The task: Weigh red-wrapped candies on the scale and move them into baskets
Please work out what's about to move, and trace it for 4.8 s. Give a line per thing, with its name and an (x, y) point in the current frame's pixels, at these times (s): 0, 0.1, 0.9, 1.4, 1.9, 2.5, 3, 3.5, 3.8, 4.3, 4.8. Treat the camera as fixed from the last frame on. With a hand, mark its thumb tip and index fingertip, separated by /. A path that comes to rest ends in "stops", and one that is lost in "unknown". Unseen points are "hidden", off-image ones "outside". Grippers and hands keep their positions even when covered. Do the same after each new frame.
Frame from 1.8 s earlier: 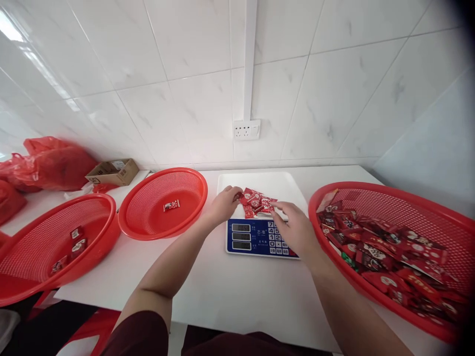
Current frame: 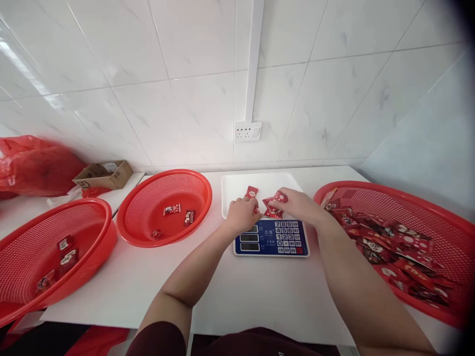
red candy with round white logo: (252, 192) (252, 192) (255, 199) (205, 189) (178, 189) stops
bunch of red patterned candies: (275, 206) (273, 207) (282, 202) (277, 195) (218, 194) (164, 206) stops
red candy with black and white print: hidden hidden hidden hidden hidden hidden hidden hidden (354, 189) (263, 197) (263, 197)
red candy with white dots: hidden hidden hidden hidden hidden hidden hidden hidden hidden (282, 189) (273, 204)
left hand: (262, 214)/(257, 208) (259, 213)/(257, 208) (262, 210)/(263, 198) (212, 191)/(212, 184) (197, 212)/(190, 199) (191, 218)/(186, 211) (236, 210)/(233, 199) (269, 233)/(270, 223) (284, 236)/(285, 226) (273, 244)/(273, 226) (274, 265)/(278, 258)
right hand: (270, 199)/(280, 202) (269, 207)/(278, 209) (280, 201)/(284, 200) (274, 194)/(279, 192) (209, 198)/(212, 193) (267, 224)/(259, 213) unknown

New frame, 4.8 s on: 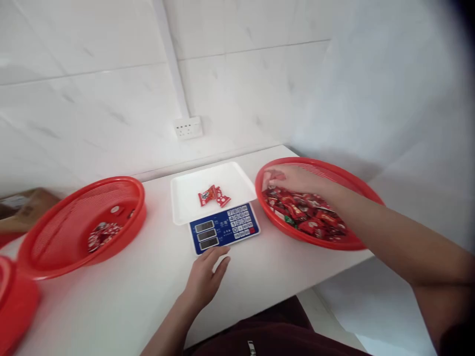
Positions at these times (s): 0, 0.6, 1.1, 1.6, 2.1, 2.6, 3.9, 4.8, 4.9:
maroon wrapped candy: hidden hidden (286, 180) (230, 229) (186, 191) stops
small maroon square candy: hidden hidden hidden hidden hidden hidden (224, 177) (209, 186) (209, 186)
left hand: (226, 258)/(231, 250) (235, 265)/(239, 259) (244, 259)/(245, 246) (228, 221)/(219, 211) (203, 222)/(197, 210) (205, 243)/(203, 231) (226, 264)/(226, 253) (213, 277)/(217, 264) (214, 280)/(218, 266)
right hand: (269, 184)/(261, 175) (305, 196)/(300, 193) (281, 182)/(276, 185) (259, 219)/(255, 225) unknown

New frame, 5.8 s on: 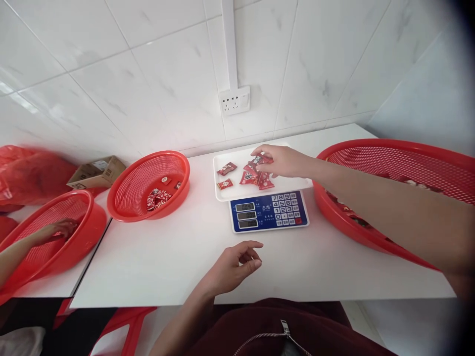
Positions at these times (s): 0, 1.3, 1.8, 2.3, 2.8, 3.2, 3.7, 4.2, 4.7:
long red candy with white label: hidden (277, 245) (240, 187) (234, 189) stops
bright red wrapped candies: hidden (290, 238) (299, 234) (282, 249) (274, 252) (270, 251) (268, 250) (270, 257) (281, 258)
left hand: (260, 262)/(263, 248) (286, 245)/(274, 234) (247, 194)/(241, 180) (277, 256)/(275, 245) (274, 255)/(278, 248) (268, 255)/(274, 247) (236, 214)/(241, 210) (223, 187)/(223, 184) (279, 269)/(278, 261)
right hand: (257, 168)/(251, 156) (291, 239)/(278, 220) (307, 232)/(295, 217) (286, 243)/(274, 232) (278, 245)/(268, 236) (271, 247)/(262, 238) (265, 249)/(258, 240) (269, 261)/(261, 253) (275, 257)/(274, 266)

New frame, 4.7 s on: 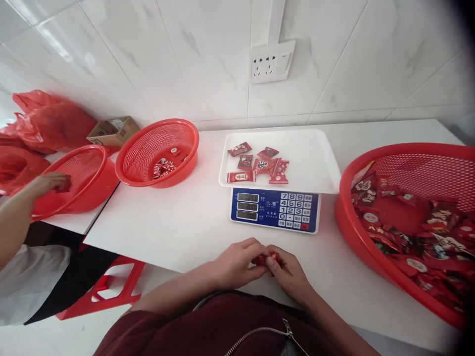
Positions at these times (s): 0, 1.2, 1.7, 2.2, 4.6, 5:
red plastic basket: (67, 182) (67, 182) (67, 182) (67, 182) (87, 231) (112, 238)
bright red wrapped candies: (270, 258) (266, 259) (265, 261) (265, 260) (260, 258) (261, 257)
left hand: (264, 268)/(266, 260) (255, 178)/(250, 143) (278, 167)/(278, 156) (239, 167)/(234, 141) (125, 178)/(134, 167) (146, 187)/(143, 179)
right hand: (264, 256)/(261, 263) (270, 245)/(266, 261) (269, 247)/(262, 264) (268, 247)/(265, 263) stops

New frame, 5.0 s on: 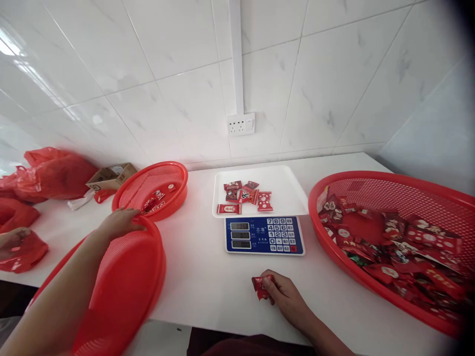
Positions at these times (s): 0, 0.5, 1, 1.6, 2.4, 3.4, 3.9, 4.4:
red plastic basket: (151, 192) (110, 208) (109, 213) (75, 228) (69, 233) stops
red plastic basket: (104, 287) (163, 263) (166, 270) (160, 210) stops
red candy with black and white print: (247, 195) (247, 195) (247, 195) (247, 195) (247, 195) (246, 195) (204, 203) (166, 211)
red candy with white dots: (264, 201) (264, 201) (264, 201) (264, 201) (264, 201) (261, 198) (249, 192) (179, 213)
long red candy with white label: (229, 209) (229, 209) (229, 209) (229, 209) (232, 210) (180, 197) stops
bright red wrapped candies: (260, 287) (260, 286) (259, 288) (258, 287) (264, 277) hidden hidden hidden
left hand: (145, 226)/(142, 218) (154, 212)/(140, 216) (150, 218)/(135, 225) (134, 202)/(117, 201) (232, 213)/(234, 210) (231, 201)/(242, 198) (187, 201)/(194, 196) (219, 231)/(226, 229)
right hand: (261, 273)/(261, 290) (261, 274)/(261, 291) (259, 279)/(259, 296) (258, 277)/(258, 294) (265, 260)/(264, 280) (254, 201)/(251, 189) (249, 197)/(244, 190) (226, 186)/(223, 179)

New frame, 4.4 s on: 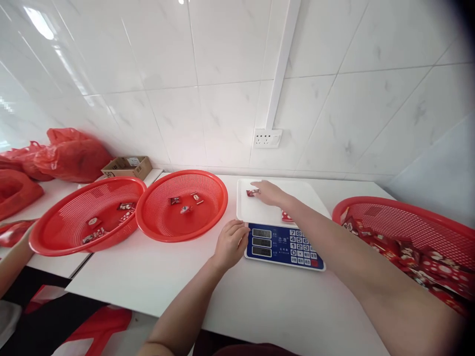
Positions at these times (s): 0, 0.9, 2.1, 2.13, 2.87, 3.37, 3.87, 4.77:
maroon wrapped candy: (252, 193) (271, 192) hidden hidden hidden hidden hidden hidden
few small red candies: hidden hidden hidden hidden hidden hidden (373, 231) (294, 196)
left hand: (247, 233)/(253, 232) (248, 241)/(255, 240) (249, 241)/(253, 239) (249, 241)/(254, 239) (276, 256)/(281, 255) (281, 265)/(286, 262) (281, 268)/(286, 267) (275, 268)/(283, 268)
right hand: (251, 191)/(248, 185) (263, 194)/(263, 192) (282, 213)/(278, 189) (297, 217)/(293, 193) (364, 232)/(360, 224) (367, 236)/(362, 227) (368, 233)/(365, 229) (295, 186)/(292, 183)

